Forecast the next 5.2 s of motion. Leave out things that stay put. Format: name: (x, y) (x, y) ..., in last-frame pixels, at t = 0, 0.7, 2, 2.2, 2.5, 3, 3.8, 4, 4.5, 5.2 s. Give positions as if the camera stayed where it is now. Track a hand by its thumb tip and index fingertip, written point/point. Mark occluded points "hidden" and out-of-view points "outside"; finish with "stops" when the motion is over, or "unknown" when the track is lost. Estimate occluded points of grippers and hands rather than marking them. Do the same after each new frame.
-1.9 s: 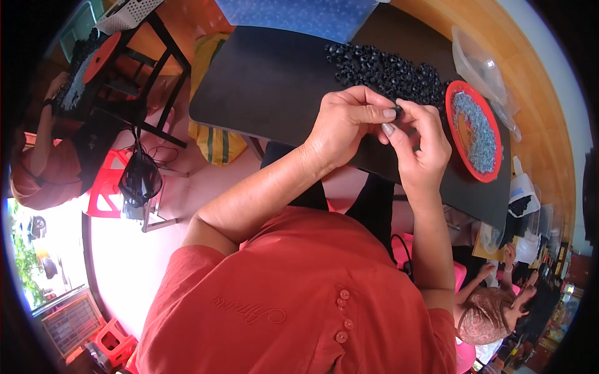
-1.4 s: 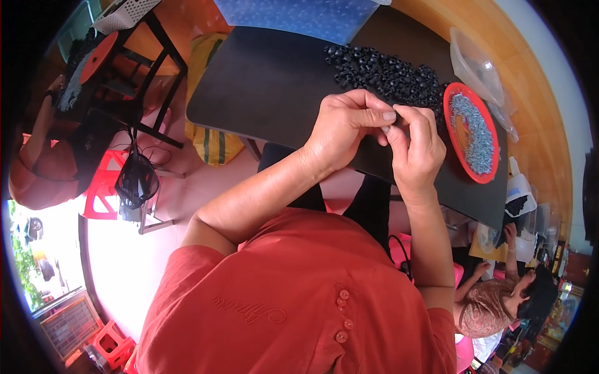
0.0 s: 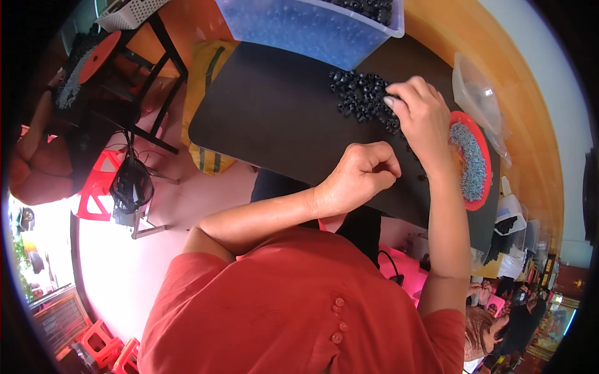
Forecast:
black round plastic cap: hidden hidden (423, 150) (418, 151) (417, 159) (407, 156) (405, 149) (407, 147) (413, 151) (411, 154)
small silver metal insert: hidden hidden hidden hidden hidden hidden hidden hidden (444, 155) (415, 153)
left hand: (387, 177)/(390, 177) (390, 170)/(394, 168) (423, 159)/(430, 144) (418, 159)/(422, 148) (414, 161)/(413, 156) (402, 152)/(403, 150) (399, 145)/(402, 146) (401, 143)/(403, 146) (405, 145)/(409, 150) (406, 148)/(408, 152)
right hand: (394, 100)/(395, 92) (382, 93)/(384, 87) (436, 144)/(425, 150) (428, 146)/(416, 153) (413, 168)/(422, 153) (445, 165)/(447, 159) (453, 162)/(451, 156) (451, 165)/(451, 160) (446, 160)/(446, 154) (421, 155)/(418, 148)

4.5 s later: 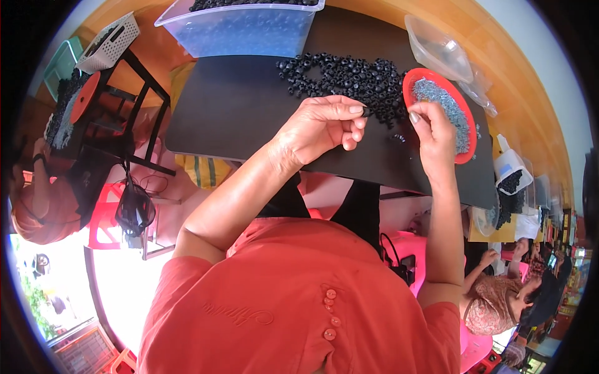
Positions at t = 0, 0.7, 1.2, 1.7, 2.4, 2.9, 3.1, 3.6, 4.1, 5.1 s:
black round plastic cap: (366, 111) (366, 115) (351, 120) (310, 118) (308, 119) (308, 123) (308, 122) (309, 118) (315, 124) (313, 126)
small silver metal insert: (410, 112) (368, 112) (352, 116) hidden hidden hidden hidden hidden hidden hidden
small black plastic plug: hidden hidden hidden hidden hidden hidden hidden (325, 99) (316, 117) (315, 123)
left hand: (354, 107)/(362, 111) (358, 110)/(362, 114) (342, 114)/(351, 117) (302, 114)/(310, 116) (299, 115)/(305, 117) (298, 118)/(306, 118) (299, 118)/(307, 117) (301, 116)/(308, 116) (306, 120)/(310, 117) (306, 122)/(311, 118)
right hand: (413, 117)/(413, 110) (374, 112)/(370, 107) (358, 127)/(361, 118) (363, 101)/(362, 92) (325, 96)/(319, 87) (320, 102)/(310, 92) (322, 97)/(316, 92) (335, 102)/(333, 96) (325, 120)/(321, 114) (322, 124)/(318, 116)

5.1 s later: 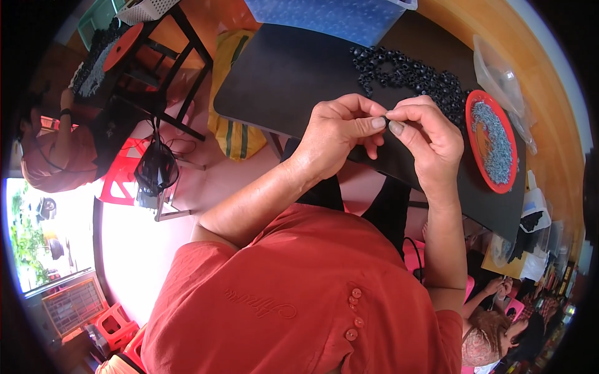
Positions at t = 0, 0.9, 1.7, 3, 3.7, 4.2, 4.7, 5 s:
black round plastic cap: (386, 122) (386, 119) (383, 114) (414, 127) hidden hidden hidden hidden
left hand: (379, 117)/(383, 113) (379, 114)/(382, 112) (375, 112)/(379, 109) (391, 114)/(401, 121) (404, 154)/(412, 152) (405, 152)/(410, 152) (400, 146)/(403, 145) (400, 147)/(402, 145)
right hand: (395, 123)/(395, 114) (397, 118)/(394, 108) (393, 115)/(393, 107) (409, 129)/(419, 118) (424, 38)/(424, 32) (416, 77)/(409, 68) (415, 75)/(416, 68) (415, 75)/(415, 67)

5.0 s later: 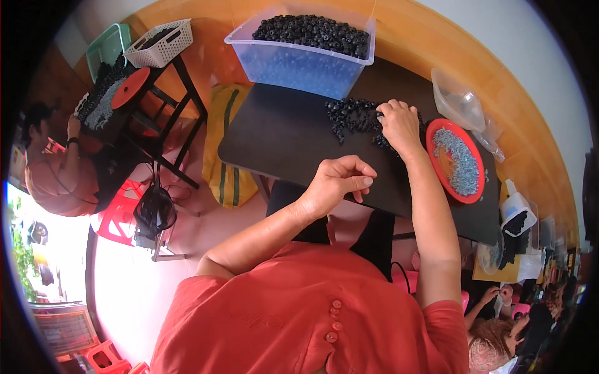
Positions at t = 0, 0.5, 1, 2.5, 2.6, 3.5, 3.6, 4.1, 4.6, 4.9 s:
black round plastic cap: hidden (378, 124) (380, 134) (377, 142) (377, 141) (379, 148) (380, 149) stops
left hand: (369, 180)/(371, 178) (359, 136)/(367, 134) (373, 132)/(379, 135) (370, 136)/(378, 139) (371, 137)/(378, 139) (373, 144)/(382, 144) (374, 145)/(383, 145) stops
right hand: (381, 117)/(380, 110) (381, 132)/(384, 119) (386, 139)/(387, 129) (453, 170)/(454, 165) (451, 168)/(452, 162) (443, 162)/(441, 156) (442, 161)/(441, 157) (440, 161)/(437, 156) (438, 157)/(439, 152) (402, 146)/(401, 143)

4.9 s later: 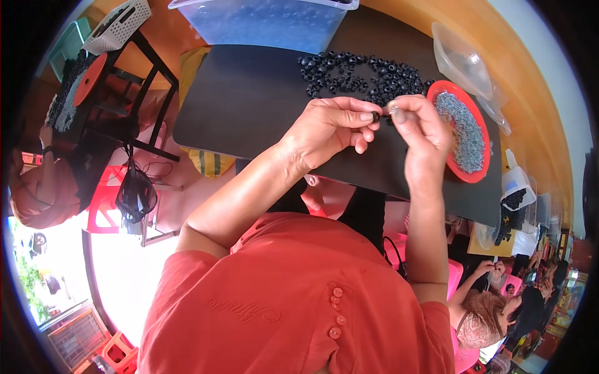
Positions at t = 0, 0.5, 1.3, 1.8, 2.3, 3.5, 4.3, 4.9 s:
black round plastic cap: (375, 117) (374, 113) (334, 149) (326, 140) (322, 133) (315, 86) (309, 87) (309, 85)
left hand: (367, 112)/(376, 112) (365, 109)/(369, 108) (330, 149)/(336, 147) (319, 138)/(326, 132) (314, 132)/(322, 127) (305, 89)/(310, 84) stops
right hand: (398, 113)/(397, 109) (382, 113)/(381, 106) (373, 118)/(372, 114) (327, 102)/(330, 97) (330, 101)/(335, 97) (300, 138)/(303, 135) (300, 143)/(300, 137) (356, 109)/(354, 105)

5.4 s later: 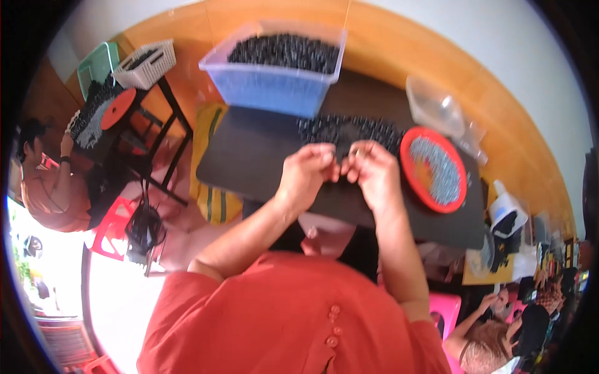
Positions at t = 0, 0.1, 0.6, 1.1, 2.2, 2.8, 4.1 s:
small black plastic plug: hidden (357, 149) (360, 155) (347, 166) (342, 158) (342, 157) hidden
right hand: (359, 152)/(353, 149) (363, 148)/(355, 145) (369, 155)/(358, 150) (352, 165)/(346, 160) (345, 158)/(341, 153) (346, 158)/(342, 151) (335, 168)/(338, 156)

